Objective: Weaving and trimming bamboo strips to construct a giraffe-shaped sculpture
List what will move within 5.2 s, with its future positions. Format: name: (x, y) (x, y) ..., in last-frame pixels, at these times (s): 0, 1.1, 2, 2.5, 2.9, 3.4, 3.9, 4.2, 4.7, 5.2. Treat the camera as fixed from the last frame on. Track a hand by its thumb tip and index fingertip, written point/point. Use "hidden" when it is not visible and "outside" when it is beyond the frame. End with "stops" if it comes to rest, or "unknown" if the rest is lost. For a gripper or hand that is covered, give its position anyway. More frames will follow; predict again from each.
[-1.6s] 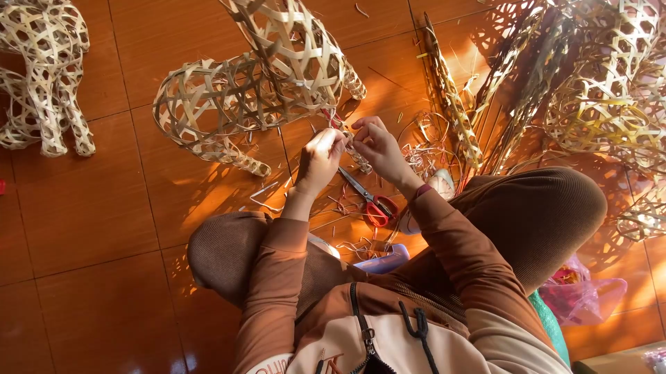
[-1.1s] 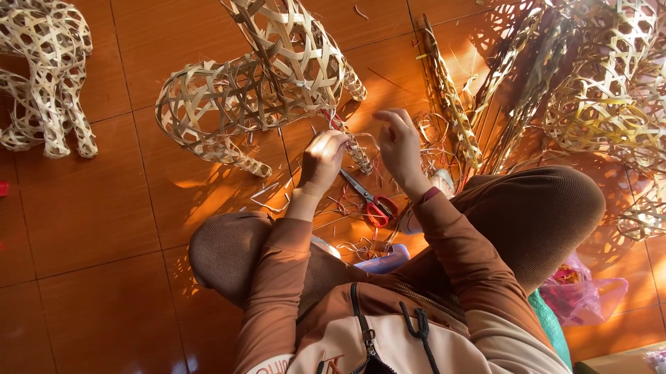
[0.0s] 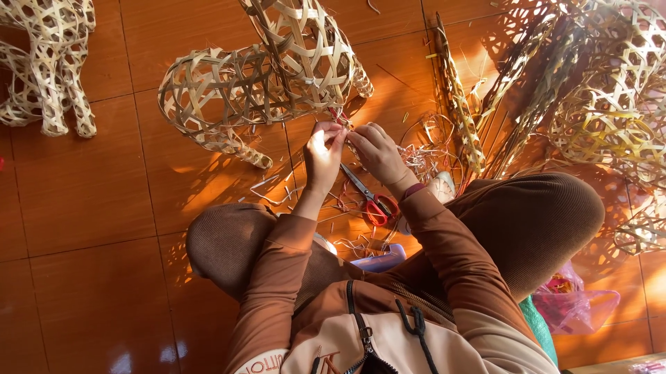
red-handled scissors: (370, 199) (370, 199) (370, 199) (370, 199) (366, 194) (368, 198) (367, 198) (365, 205) (416, 191) (358, 158)
left hand: (343, 129)/(340, 128) (350, 144)/(344, 135) (348, 142)/(345, 151) (345, 143)/(349, 146) (346, 137)/(349, 143) (344, 138)/(346, 142) (346, 140)/(347, 143) (343, 133)/(349, 138) (344, 139)/(350, 141) (338, 145)/(346, 148)
right hand: (351, 136)/(347, 135) (348, 137)/(345, 139) (356, 127)/(351, 131) (357, 142)/(358, 139) (353, 196)/(355, 194) (371, 215)/(374, 199) (375, 212)/(377, 194) (366, 211)/(367, 203) (442, 202)/(428, 199) (374, 160)/(364, 154)

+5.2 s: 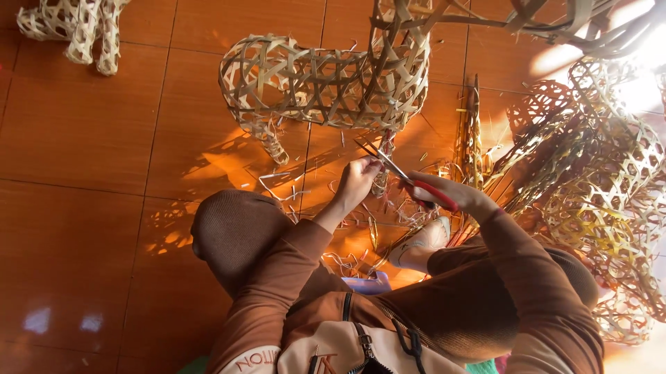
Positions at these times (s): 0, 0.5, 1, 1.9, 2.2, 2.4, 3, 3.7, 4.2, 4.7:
red-handled scissors: (408, 182) (419, 223) (393, 235) stops
long thin red bamboo strip: hidden hidden hidden (477, 239) (473, 210) (485, 192) (498, 197) (499, 203) (501, 144) (463, 169)
short bamboo tie end: (379, 156) (351, 160) hidden hidden hidden hidden hidden hidden hidden hidden
left hand: (379, 164)/(385, 170) (354, 164)/(354, 169) (356, 169)/(363, 155) (358, 177)/(357, 170) (355, 185)/(350, 185) (354, 190)/(351, 184) (359, 194)/(359, 182) (548, 205)/(557, 198) (434, 144)/(430, 148) (404, 161)/(411, 158)
right hand: (413, 188)/(398, 180) (417, 224)/(425, 233) (430, 227)/(420, 220) (455, 209)/(454, 207) (451, 188)/(455, 195) (450, 199)/(451, 199) (483, 228)/(479, 225) (490, 217)/(493, 210) (549, 202)/(543, 204) (426, 163)/(429, 165)

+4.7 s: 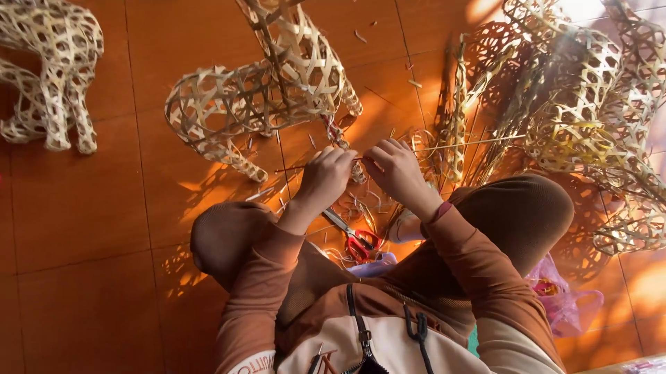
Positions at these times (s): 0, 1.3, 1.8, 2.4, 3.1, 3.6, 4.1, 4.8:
long thin red bamboo strip: (401, 153) (399, 147) (376, 153) (369, 156) (359, 152) (357, 154) (345, 151) (345, 146)
left hand: (348, 161)/(353, 156) (350, 165)/(358, 168) (349, 156)/(349, 157) (359, 155)/(364, 148) (351, 156)/(357, 153) (349, 145)/(353, 139) (328, 137)/(335, 136) (321, 134)/(319, 129)
right hand: (364, 157)/(367, 159) (358, 160)/(362, 163) (360, 153)/(357, 153) (377, 154)/(380, 157) (371, 160)/(369, 158) (348, 171)/(347, 168) (357, 164)/(351, 163) (363, 154)/(357, 149)

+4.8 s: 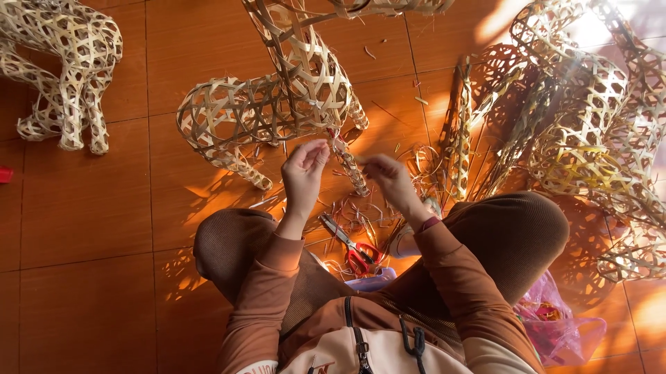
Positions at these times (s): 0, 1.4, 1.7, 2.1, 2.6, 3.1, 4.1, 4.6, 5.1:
long thin red bamboo strip: (349, 159) (341, 131) (343, 133) (347, 138) (342, 134) (338, 137) (336, 129) stops
left hand: (326, 146)/(324, 141) (298, 124)/(284, 122) (298, 124)/(292, 125) (297, 123)/(302, 124) (297, 120)/(302, 121) (304, 123)/(303, 112) (304, 119)/(311, 136) (300, 116)/(310, 134) (307, 115)/(317, 132)
right hand: (366, 167)/(360, 162) (352, 136)/(350, 134) (357, 141)/(356, 138) (369, 148)/(368, 146) (360, 141)/(358, 138) (346, 138)/(344, 135) (346, 132)/(350, 130) (348, 132)/(353, 133) (349, 131)/(356, 129)

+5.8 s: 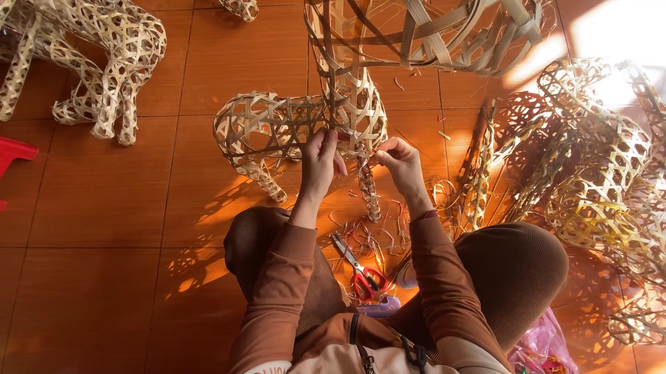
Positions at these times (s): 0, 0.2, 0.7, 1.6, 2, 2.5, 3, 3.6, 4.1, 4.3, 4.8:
left hand: (332, 131)/(340, 149) (331, 131)/(339, 147) (330, 132)/(336, 144) (327, 130)/(338, 141) (329, 132)/(338, 139) (328, 130)/(333, 141) (333, 128)/(335, 142) (328, 133)/(341, 139) (333, 128)/(339, 141) (336, 126)/(337, 134) (353, 139)/(343, 141)

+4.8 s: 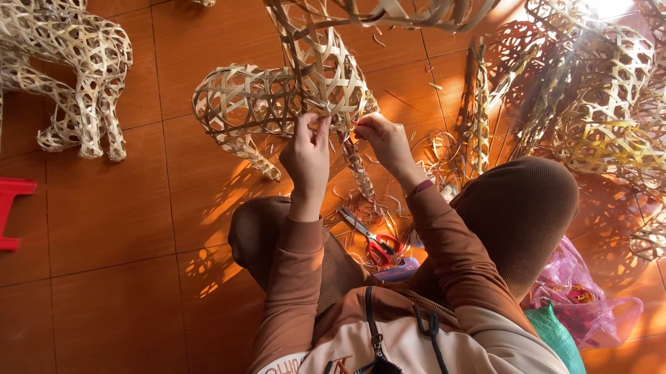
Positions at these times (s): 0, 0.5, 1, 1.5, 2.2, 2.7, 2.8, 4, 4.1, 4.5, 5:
left hand: (328, 118)/(318, 121) (326, 119)/(339, 134) (324, 120)/(334, 139) (326, 121)/(336, 137) (328, 121)/(339, 137) (323, 120)/(332, 139) (322, 119)/(332, 138) (301, 134)/(302, 121) (290, 134)/(293, 124) (239, 161)/(246, 150) (293, 195)/(294, 194)
right hand: (356, 128)/(355, 126) (354, 132)/(353, 129) (356, 133)/(353, 126) (357, 129)/(352, 132) (357, 130)/(356, 134) (358, 125)/(354, 126) (358, 120)/(355, 123) (386, 189)/(382, 189) (382, 186)/(380, 188) (327, 216)/(325, 216) (307, 216)/(309, 216)

